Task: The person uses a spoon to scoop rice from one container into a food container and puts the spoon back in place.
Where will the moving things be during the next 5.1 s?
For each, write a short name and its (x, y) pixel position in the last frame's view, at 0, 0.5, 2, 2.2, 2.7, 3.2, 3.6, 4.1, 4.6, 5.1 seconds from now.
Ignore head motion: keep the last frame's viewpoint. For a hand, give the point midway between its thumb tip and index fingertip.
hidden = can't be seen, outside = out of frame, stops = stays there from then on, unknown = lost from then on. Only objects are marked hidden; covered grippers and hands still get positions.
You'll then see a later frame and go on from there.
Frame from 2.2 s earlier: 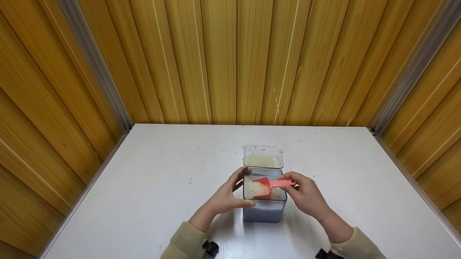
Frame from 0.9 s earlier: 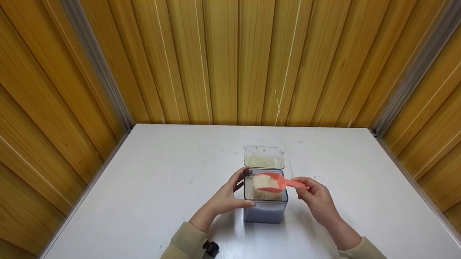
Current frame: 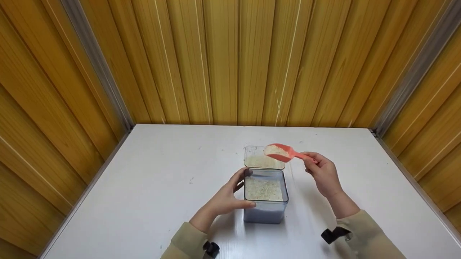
pink plastic scoop: (287, 153) (287, 156) (290, 152) (287, 164) (278, 184) (276, 185) (273, 185) (266, 185) stops
right hand: (305, 159) (303, 156) (311, 156) (308, 165) (290, 185) (288, 185) (285, 183) (279, 184) (280, 183) (283, 178)

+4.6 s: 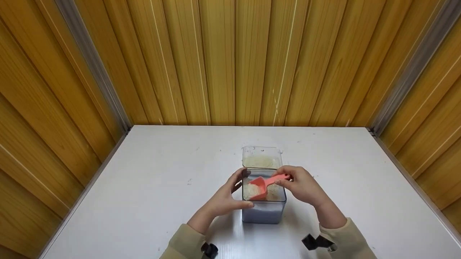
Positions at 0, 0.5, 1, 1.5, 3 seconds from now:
pink plastic scoop: (264, 185) (266, 182) (268, 181) (270, 179) (281, 155)
right hand: (278, 182) (281, 178) (284, 178) (285, 177) (299, 160)

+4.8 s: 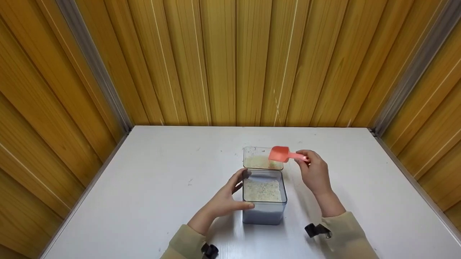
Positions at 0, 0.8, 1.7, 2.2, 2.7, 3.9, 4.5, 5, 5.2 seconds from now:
pink plastic scoop: (285, 155) (285, 161) (278, 187) (276, 189) (273, 188) (266, 188) (267, 185) stops
right hand: (300, 158) (305, 162) (288, 187) (285, 189) (285, 186) (277, 186) (281, 182) (284, 180) (284, 180)

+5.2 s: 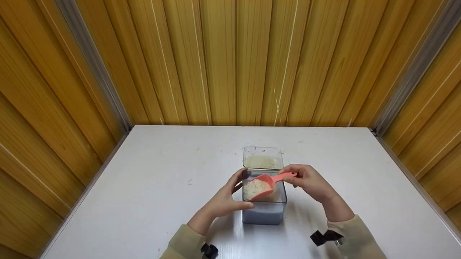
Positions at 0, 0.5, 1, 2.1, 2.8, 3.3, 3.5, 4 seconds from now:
pink plastic scoop: (269, 183) (271, 182) (274, 177) (282, 156) (277, 157) (286, 157) (286, 156) (288, 148)
right hand: (284, 180) (287, 178) (290, 175) (300, 160) (293, 160) (297, 159) (298, 159) (305, 152)

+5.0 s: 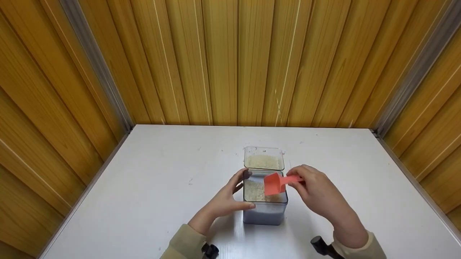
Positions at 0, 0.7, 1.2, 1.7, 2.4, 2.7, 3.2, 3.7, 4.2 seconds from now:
pink plastic scoop: (279, 183) (274, 190) (270, 191) (266, 190) (266, 184) (268, 183) (270, 182) (272, 180) (275, 176)
right hand: (291, 183) (283, 190) (279, 190) (276, 189) (280, 182) (282, 179) (286, 179) (287, 178) (290, 175)

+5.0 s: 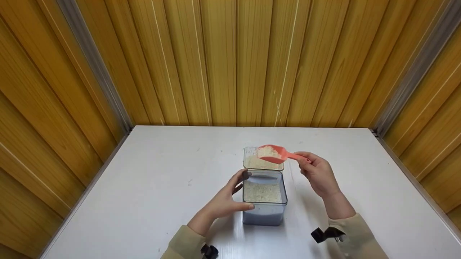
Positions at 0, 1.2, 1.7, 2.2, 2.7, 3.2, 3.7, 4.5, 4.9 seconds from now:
pink plastic scoop: (281, 155) (279, 158) (286, 156) (288, 150) (283, 168) (276, 184) (275, 189) (271, 189) (266, 190)
right hand: (298, 159) (293, 160) (297, 159) (305, 155) (300, 170) (288, 186) (283, 191) (281, 187) (276, 189)

